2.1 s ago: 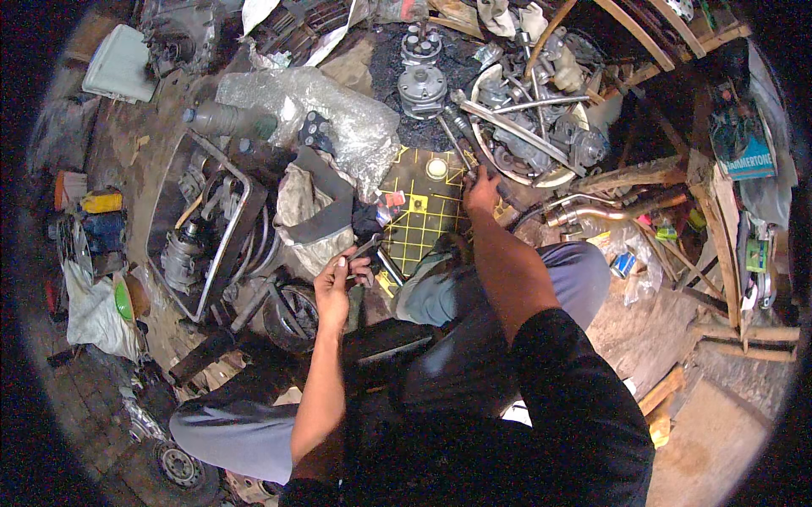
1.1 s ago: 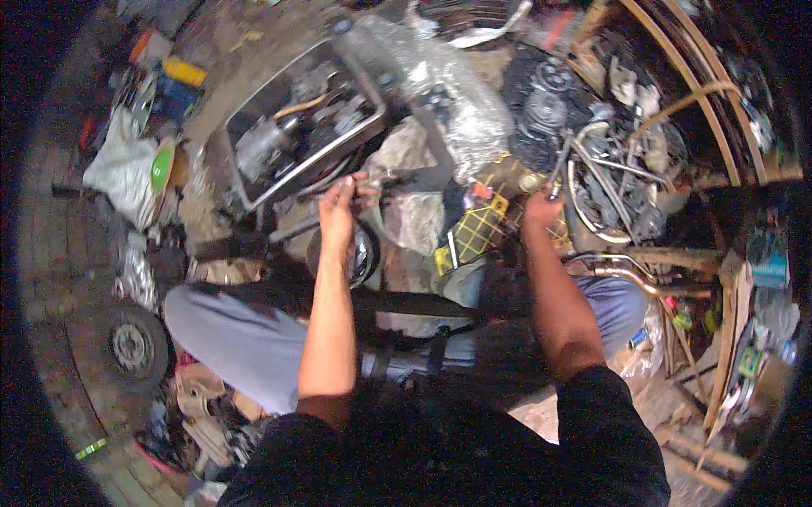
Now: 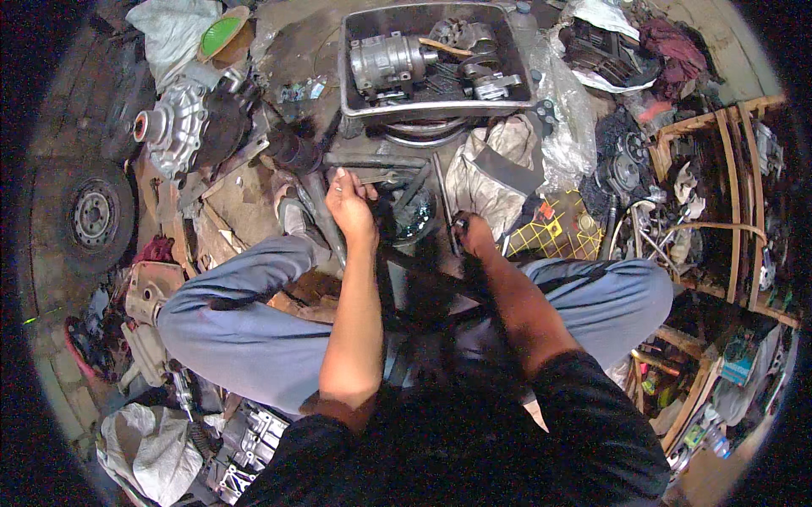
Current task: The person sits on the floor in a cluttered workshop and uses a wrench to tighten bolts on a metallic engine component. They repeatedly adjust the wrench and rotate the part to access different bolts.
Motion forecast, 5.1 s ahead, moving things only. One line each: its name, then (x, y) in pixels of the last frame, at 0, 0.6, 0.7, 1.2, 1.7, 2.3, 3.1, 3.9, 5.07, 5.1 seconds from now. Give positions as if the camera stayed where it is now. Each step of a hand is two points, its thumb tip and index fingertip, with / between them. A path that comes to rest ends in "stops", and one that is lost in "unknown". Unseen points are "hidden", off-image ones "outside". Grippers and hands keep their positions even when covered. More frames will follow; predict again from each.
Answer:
silver open-end wrench: (368, 179) (386, 159) (390, 142) (317, 110) (229, 58) (218, 39) (206, 59) (265, 58) (255, 79) (257, 76)
long metal socket wrench: (445, 203) (430, 241) (430, 241) hidden hidden hidden hidden hidden hidden hidden
silver engine housing with shaft: (181, 129) (181, 129) (181, 129) (181, 129) (181, 129) (181, 129) (181, 129) (208, 112) stops
left hand: (339, 166)/(356, 183) (343, 155)/(369, 156) (345, 147)/(375, 140) (283, 161)/(292, 121) (122, 48)/(160, 26) (185, 45)/(196, 54) (169, 67)/(181, 79) (177, 95)/(182, 82) (179, 98)/(186, 91) (179, 99)/(187, 92)
right hand: (458, 225)/(459, 217) (434, 153)/(423, 152) (424, 147)/(413, 147) (323, 83)/(321, 87) (219, 33)/(200, 102) (222, 15)/(196, 68) (209, 37)/(195, 84) (269, 49)/(277, 53) (262, 69)/(264, 76) (262, 65)/(265, 72)

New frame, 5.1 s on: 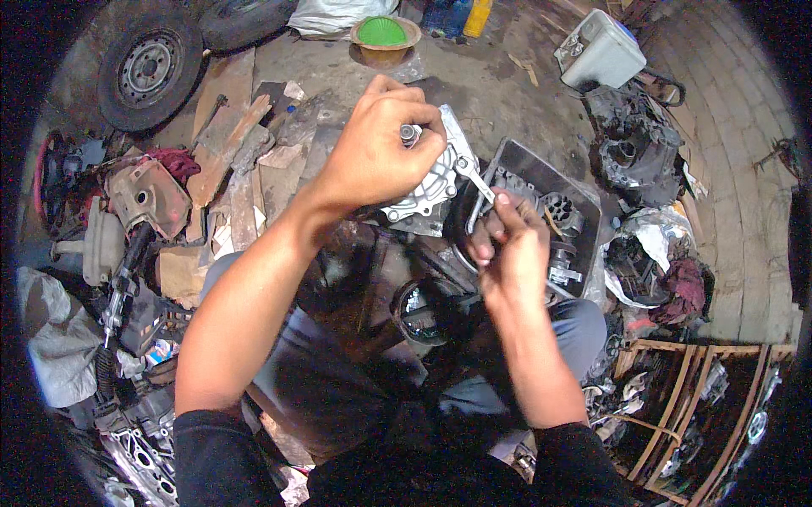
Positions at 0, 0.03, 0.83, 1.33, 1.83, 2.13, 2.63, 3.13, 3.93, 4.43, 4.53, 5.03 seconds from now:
silver open-end wrench: (485, 190) (489, 190) (454, 101) (496, 171) (464, 212) (452, 215) (485, 189) (504, 116) (476, 210) (457, 218) (458, 215) (482, 193)
silver engine housing with shaft: (422, 177) (422, 177) (418, 163) (420, 169) (413, 172) (411, 174) (408, 174) (412, 171) (406, 175) (406, 176) (407, 175) (399, 172)
left hand: (428, 138)/(434, 136) (428, 138)/(433, 137) (420, 133)/(420, 99) (419, 148)/(441, 139) (419, 147)/(464, 140) (419, 147)/(464, 140) (419, 154)/(457, 146) (418, 150)/(463, 128) (425, 144)/(459, 141) (424, 148)/(459, 144) (428, 148)/(461, 142) (380, 48)/(468, 118)
right hand: (501, 194)/(491, 194) (503, 190)/(494, 192) (468, 72)/(468, 82) (507, 189)/(490, 184) (467, 231)/(464, 227) (452, 223)/(453, 217) (497, 191)/(490, 190) (515, 100)/(512, 101) (489, 222)/(475, 241) (464, 227)/(447, 247) (464, 223)/(447, 243) (492, 198)/(485, 214)

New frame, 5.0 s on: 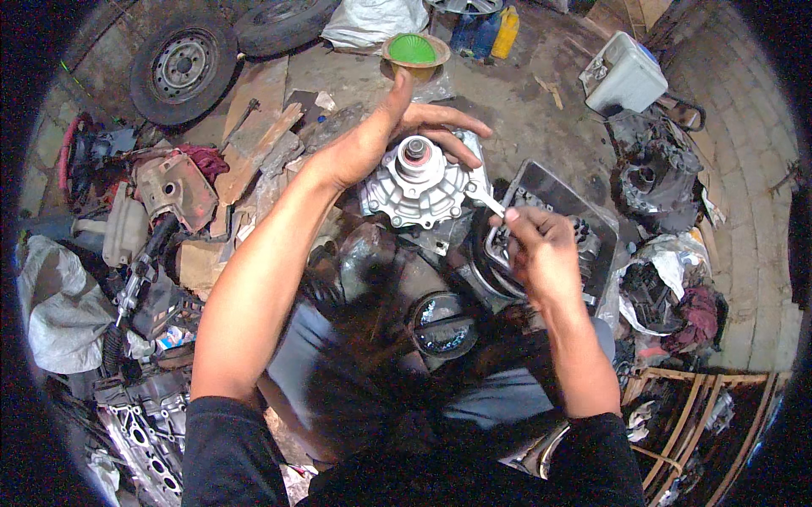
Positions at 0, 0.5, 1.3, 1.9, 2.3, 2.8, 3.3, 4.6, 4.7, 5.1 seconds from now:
silver open-end wrench: (499, 209) (526, 140) (475, 232) (477, 218) (506, 191) (479, 156) (508, 135) (593, 199) (593, 199) (584, 197)
silver engine housing with shaft: (420, 181) (432, 181) (430, 185) (433, 184) (428, 184) (421, 181) (425, 180) (458, 172) stops
left hand: (407, 69)/(487, 137) (438, 94)/(486, 147) (456, 108)/(482, 152) (457, 112)/(480, 154) (453, 108)/(478, 147) (420, 77)/(472, 118) (447, 113)/(465, 124) (450, 190)/(463, 169) (458, 193)/(470, 170) (451, 190)/(459, 171)
right hand: (508, 214)/(501, 229) (548, 129)/(541, 133) (476, 248)/(470, 245) (475, 234)/(468, 231) (510, 183)/(518, 181) (475, 133)/(495, 118) (517, 111)/(534, 96) (613, 174)/(615, 164) (610, 175)/(613, 164) (603, 170)/(607, 160)

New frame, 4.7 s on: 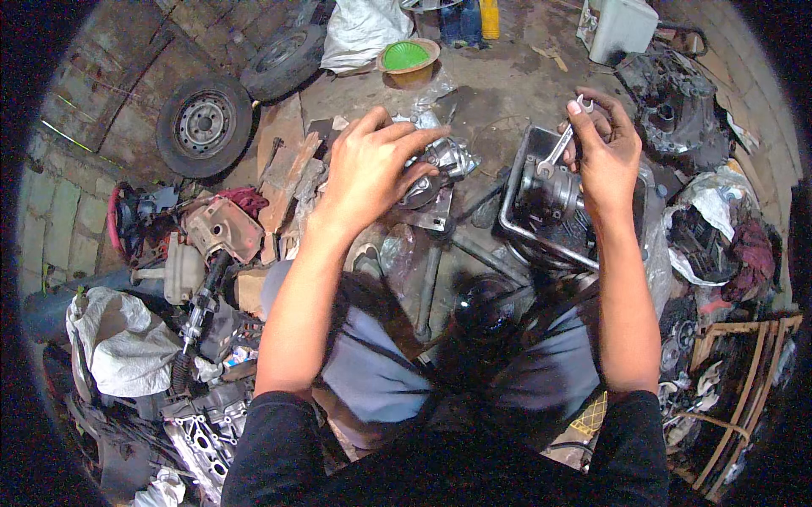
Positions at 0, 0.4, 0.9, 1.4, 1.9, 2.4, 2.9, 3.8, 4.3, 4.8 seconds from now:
silver open-end wrench: (565, 138) (554, 138) (534, 143) (472, 173) (443, 194) (438, 193) (437, 194) (468, 135) (440, 127) (483, 126)
silver engine housing with shaft: (424, 155) (422, 152) (421, 151) (415, 161) (410, 160) (408, 162) (408, 161) (381, 165) (378, 164) (390, 164)
left hand: (427, 170)/(431, 148) (421, 170)/(423, 151) (425, 171)/(410, 156) (406, 126)/(422, 118) (410, 133)/(430, 109) (395, 135)/(436, 112) (403, 125)/(440, 112) (345, 99)/(421, 114) (290, 91)/(389, 83) (317, 86)/(409, 101)
right hand: (570, 106)/(576, 96) (560, 105)/(567, 94) (538, 114)/(546, 108) (476, 189)/(460, 177) (447, 213)/(442, 200) (433, 217)/(443, 181) (433, 213)/(445, 188) (464, 115)/(483, 100) (430, 114)/(441, 90) (487, 98)/(505, 89)

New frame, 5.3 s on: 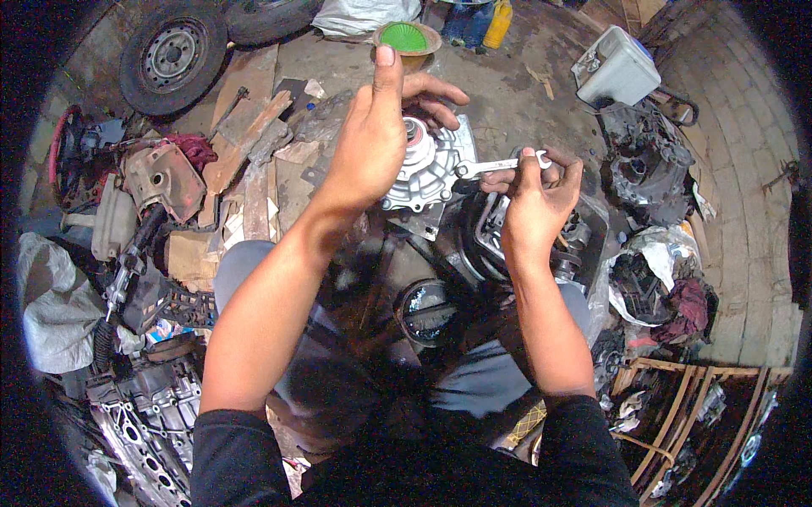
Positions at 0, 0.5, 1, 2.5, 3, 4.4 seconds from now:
silver open-end wrench: (502, 164) (469, 137) (500, 153) (502, 159) (483, 122) (504, 152)
left hand: (380, 46)/(458, 102) (355, 38)/(447, 86) (363, 42)/(443, 88) (364, 44)/(440, 89) (354, 45)/(439, 93) (364, 43)/(439, 89)
right hand: (527, 146)/(541, 148) (471, 116)/(482, 95) (520, 133)/(540, 131) (524, 140)/(542, 143) (494, 103)/(503, 94) (529, 132)/(542, 133)

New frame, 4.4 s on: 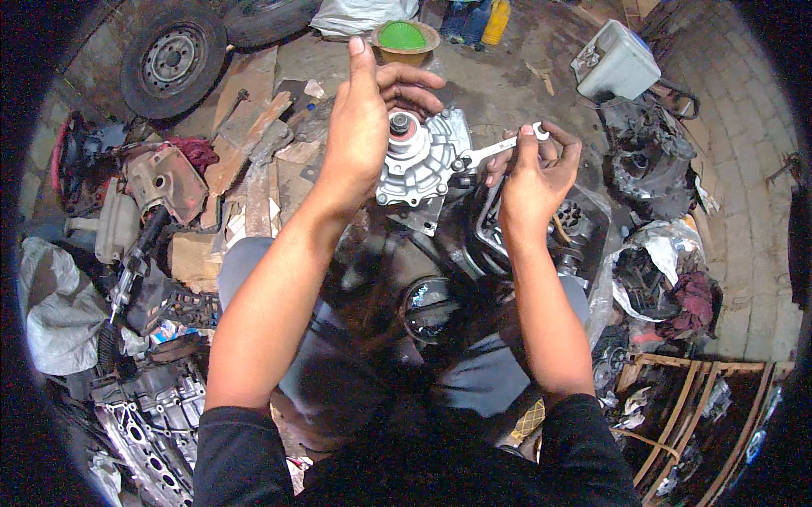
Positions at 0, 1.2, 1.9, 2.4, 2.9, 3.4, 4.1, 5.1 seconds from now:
silver open-end wrench: (502, 146) (499, 149) (515, 135) (470, 133) (510, 142) (521, 141) (511, 149) (477, 118)
right hand: (527, 124)/(541, 125) (521, 128)/(536, 128) (536, 115)/(546, 112) (480, 101)/(486, 93) (532, 123)/(544, 118) (547, 122)/(560, 120) (542, 129)/(555, 126) (491, 88)/(494, 79)

